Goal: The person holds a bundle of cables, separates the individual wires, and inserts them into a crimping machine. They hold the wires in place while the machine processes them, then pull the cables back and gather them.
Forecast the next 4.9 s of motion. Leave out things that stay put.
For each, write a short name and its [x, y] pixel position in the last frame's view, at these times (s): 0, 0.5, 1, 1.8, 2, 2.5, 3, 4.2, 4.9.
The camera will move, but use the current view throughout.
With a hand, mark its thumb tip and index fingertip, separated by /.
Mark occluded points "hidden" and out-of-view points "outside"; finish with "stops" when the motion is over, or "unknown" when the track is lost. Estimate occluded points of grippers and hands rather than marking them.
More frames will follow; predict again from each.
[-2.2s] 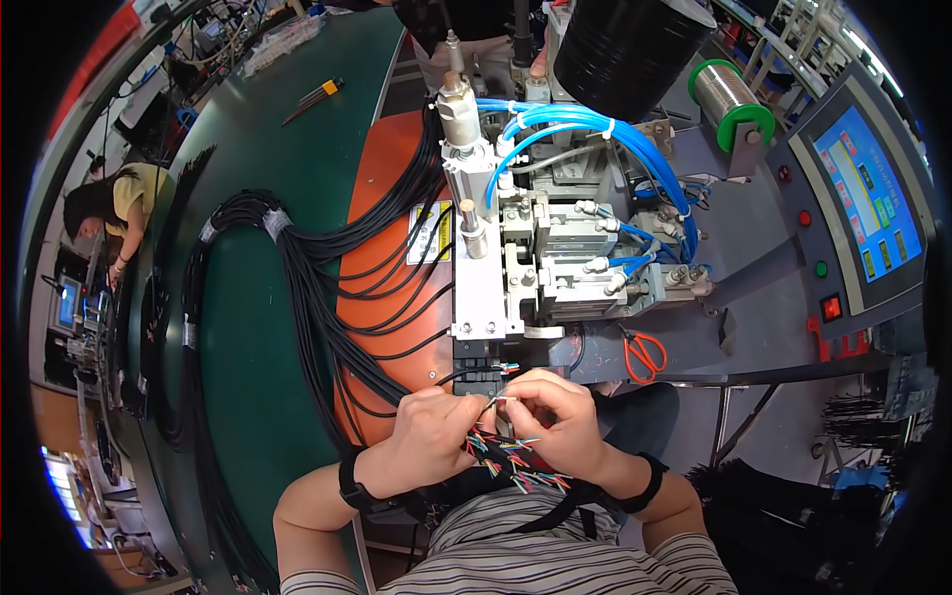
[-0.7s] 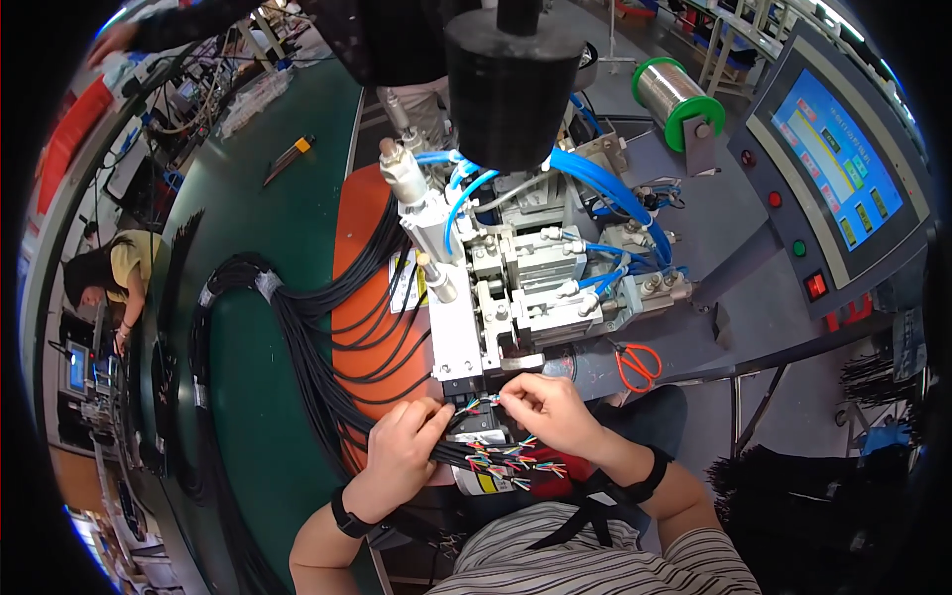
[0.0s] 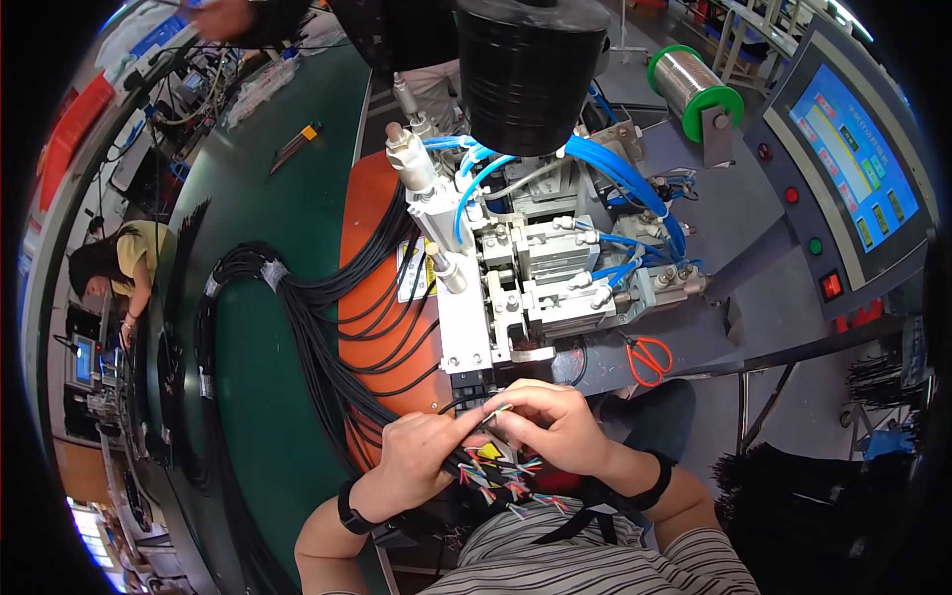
bundle of black cables with colored wire ends: [327, 375] [325, 382] [324, 380] [320, 384] [321, 384] [323, 389] [315, 388] [321, 382] [322, 400]
left hand: [467, 445]/[480, 413] [467, 451]/[474, 423] [468, 454]/[474, 423] [466, 455]/[456, 437] [469, 454]/[459, 437] [479, 456]/[472, 439] [467, 462]/[472, 438] [450, 439]/[462, 406] [449, 451]/[463, 418]
right hand: [502, 419]/[487, 405] [499, 425]/[477, 419] [495, 423]/[478, 419] [480, 433]/[478, 428] [485, 430]/[478, 432] [490, 437]/[492, 425] [498, 419]/[495, 412] [515, 395]/[518, 394] [517, 408]/[520, 403]

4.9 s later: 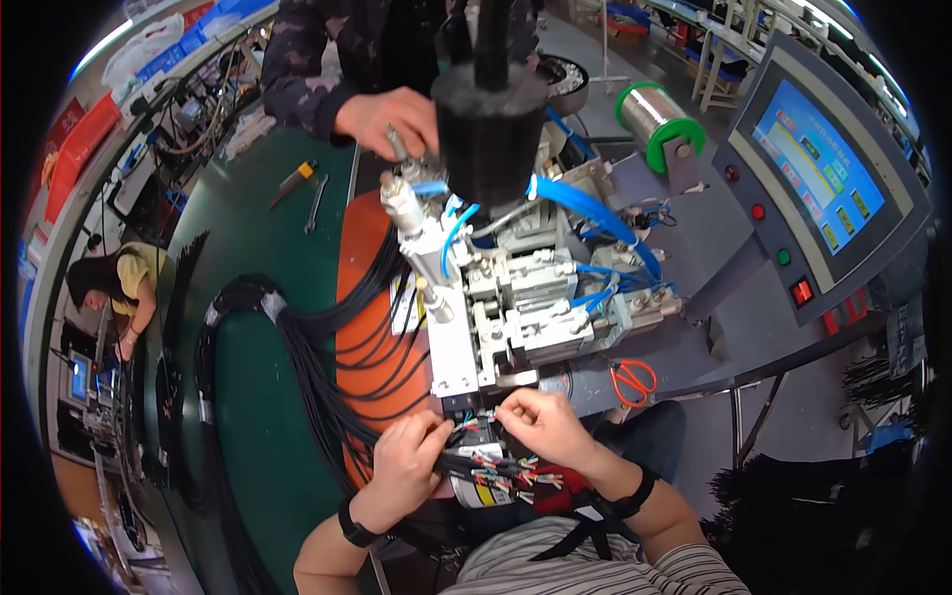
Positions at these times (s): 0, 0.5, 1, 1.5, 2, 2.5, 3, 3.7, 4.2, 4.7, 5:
bundle of black cables with colored wire ends: [327, 406] [321, 395] [323, 396] [321, 393] [338, 384] [361, 374] [352, 372] [345, 374] stops
left hand: [441, 453]/[453, 422] [446, 465]/[451, 435] [450, 460]/[451, 435] [444, 474]/[459, 437] [433, 440]/[447, 409] [466, 432]/[482, 397] [475, 433]/[481, 405] [458, 446]/[475, 417] [448, 453]/[473, 420] [458, 435]/[463, 408] [449, 432]/[462, 394]
right hand: [502, 415]/[505, 411] [472, 441]/[466, 432] [474, 438]/[466, 433] [477, 439]/[477, 434] [502, 401]/[504, 397] [520, 401]/[519, 389] [495, 409]/[491, 401] [493, 414]/[484, 413] [490, 418]/[482, 419] [485, 411]/[490, 410] [486, 400]/[489, 397]

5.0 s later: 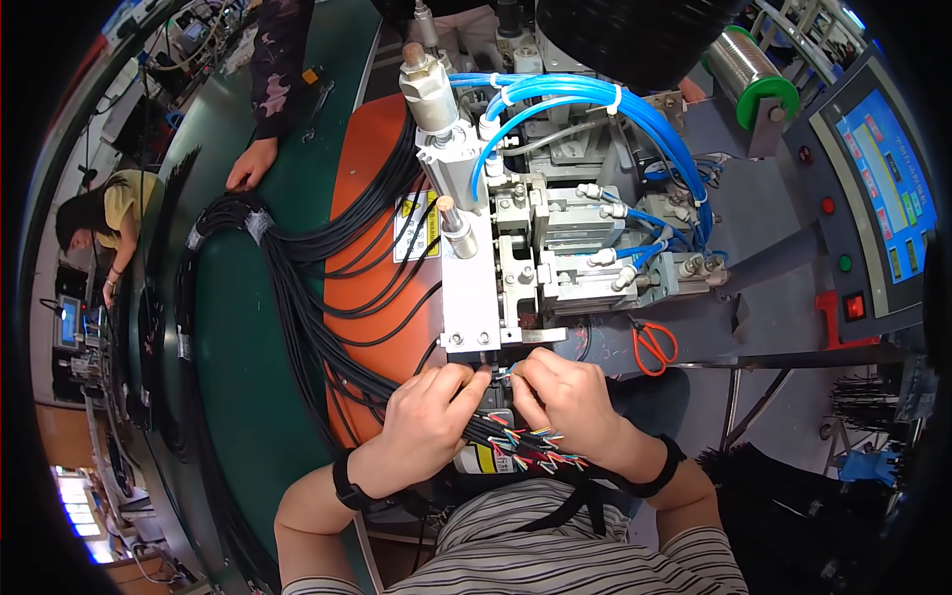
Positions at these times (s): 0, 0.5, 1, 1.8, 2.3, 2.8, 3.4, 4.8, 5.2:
bundle of black cables with colored wire ends: [317, 339] [321, 335] [323, 329] [314, 321] [314, 347] [322, 349] [326, 333] stops
left hand: [461, 418]/[486, 372] [471, 415]/[504, 368] [473, 406]/[503, 366] [470, 401]/[502, 358] [485, 424]/[481, 400] [481, 433]/[487, 399] [499, 415]/[504, 387] [517, 409]/[516, 396] [510, 410]/[514, 391]
right hand: [516, 382]/[521, 378] [520, 376]/[524, 369] [521, 374]/[526, 370] [529, 362]/[535, 356] [520, 433]/[505, 415] [518, 420]/[508, 382] [525, 395]/[513, 378] [536, 392]/[523, 380] [535, 387]/[522, 379]

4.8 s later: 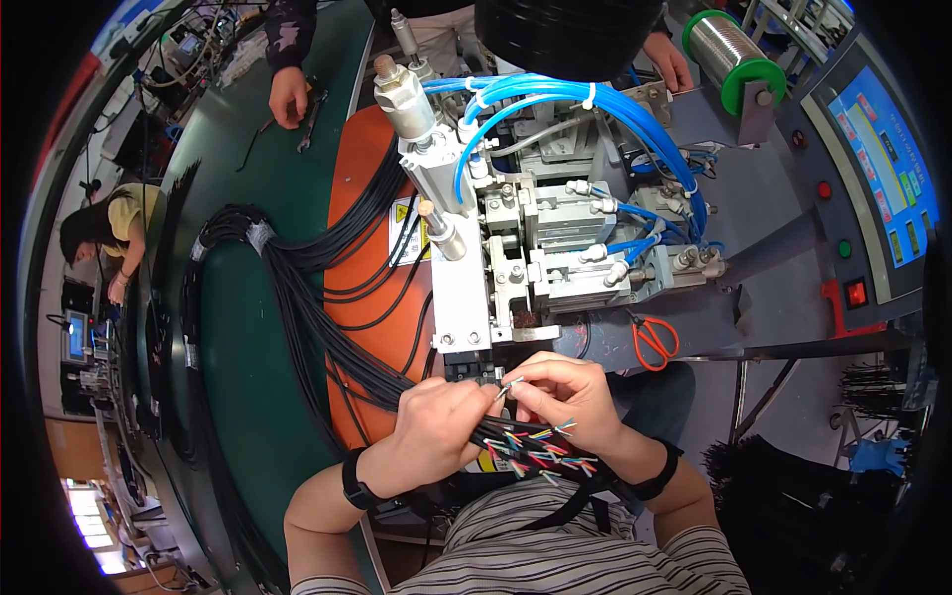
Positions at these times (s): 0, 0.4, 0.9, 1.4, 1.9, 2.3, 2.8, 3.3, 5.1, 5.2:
left hand: [498, 408]/[495, 395] [492, 409]/[493, 390] [486, 425]/[497, 401] [466, 416]/[485, 370] [451, 422]/[481, 370] [474, 397]/[472, 384] [477, 397]/[470, 391] [479, 407]/[478, 394] [459, 414]/[491, 373] [460, 414]/[491, 373]

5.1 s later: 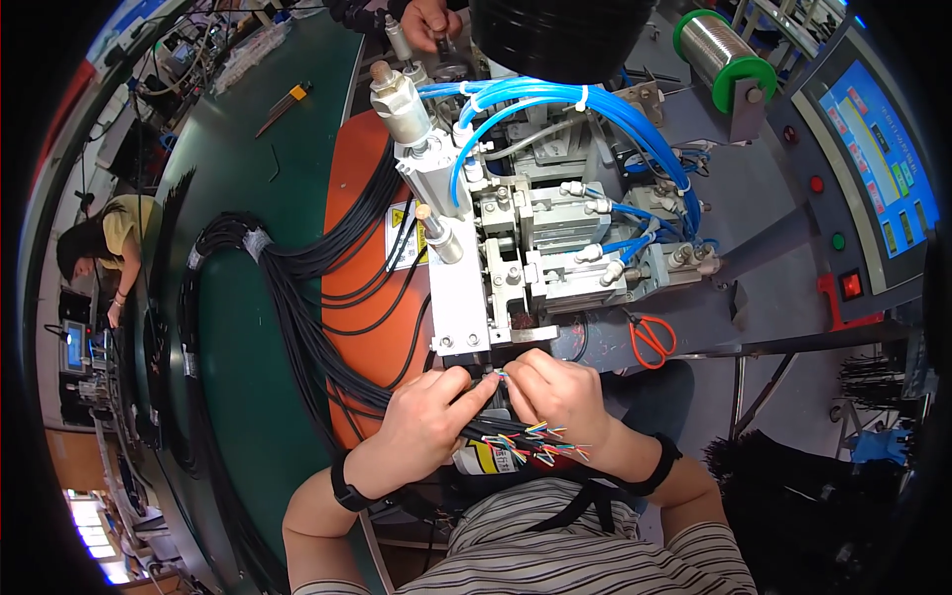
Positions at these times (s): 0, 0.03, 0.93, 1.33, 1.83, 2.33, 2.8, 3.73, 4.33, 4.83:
bundle of black cables with colored wire ends: [317, 354] [317, 354] [312, 355] [305, 351] [304, 360] [301, 361] [298, 373] [291, 375] [270, 381] [274, 387]
left hand: [462, 417]/[494, 376] [463, 418]/[494, 376] [469, 419]/[495, 379] [474, 416]/[508, 377] [484, 416]/[517, 380] [453, 428]/[479, 393] [441, 432]/[456, 402] [441, 433]/[453, 404] [435, 462]/[428, 442] [454, 464]/[453, 434]
right hand: [511, 380]/[512, 372] [512, 380]/[512, 372] [511, 378]/[507, 367] [522, 370]/[525, 372] [522, 373]/[527, 388] [517, 378]/[527, 396] [517, 378]/[523, 399] [515, 382]/[521, 403] [495, 442]/[488, 422] [490, 443]/[473, 421]

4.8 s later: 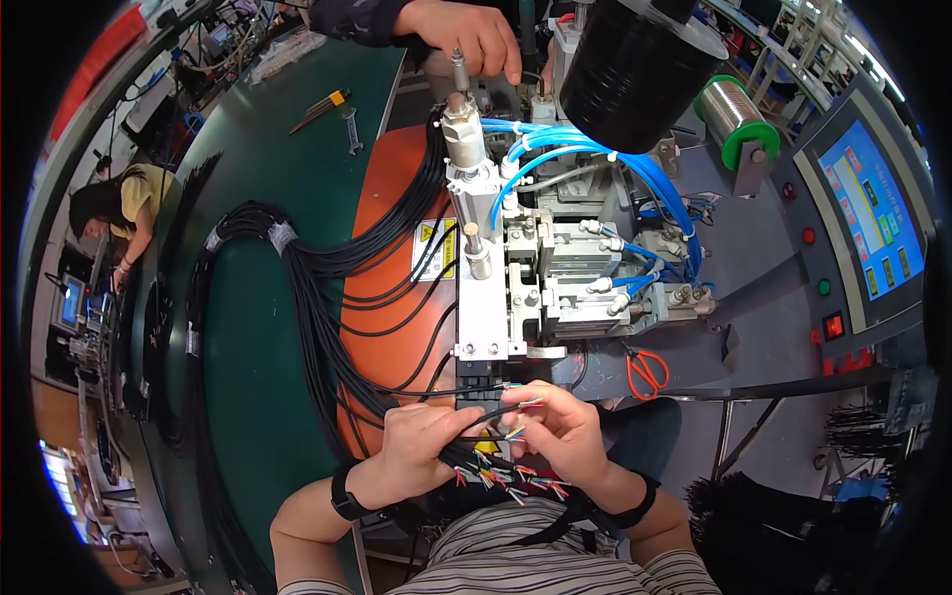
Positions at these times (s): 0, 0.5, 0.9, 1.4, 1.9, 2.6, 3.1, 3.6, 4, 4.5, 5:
bundle of black cables with colored wire ends: [324, 353] [328, 357] [334, 356] [347, 355] [358, 328] [361, 334] [355, 337] [350, 339] [352, 335] [358, 333] [359, 333]
left hand: [476, 439]/[483, 407] [487, 442]/[500, 408] [488, 439]/[504, 404] [475, 441]/[493, 401] [469, 397]/[497, 359] [506, 413]/[508, 389] [498, 416]/[498, 392] [490, 411]/[497, 383] [479, 405]/[497, 364] [475, 404]/[502, 362] [480, 402]/[509, 360]
right hand: [513, 416]/[502, 396] [525, 400]/[511, 396] [524, 406]/[515, 397] [532, 409]/[528, 390] [549, 361]/[549, 361] [526, 398]/[512, 376] [522, 390]/[509, 374] [518, 382]/[524, 381] [520, 373]/[526, 371] [526, 367]/[528, 363] [526, 373]/[527, 362]

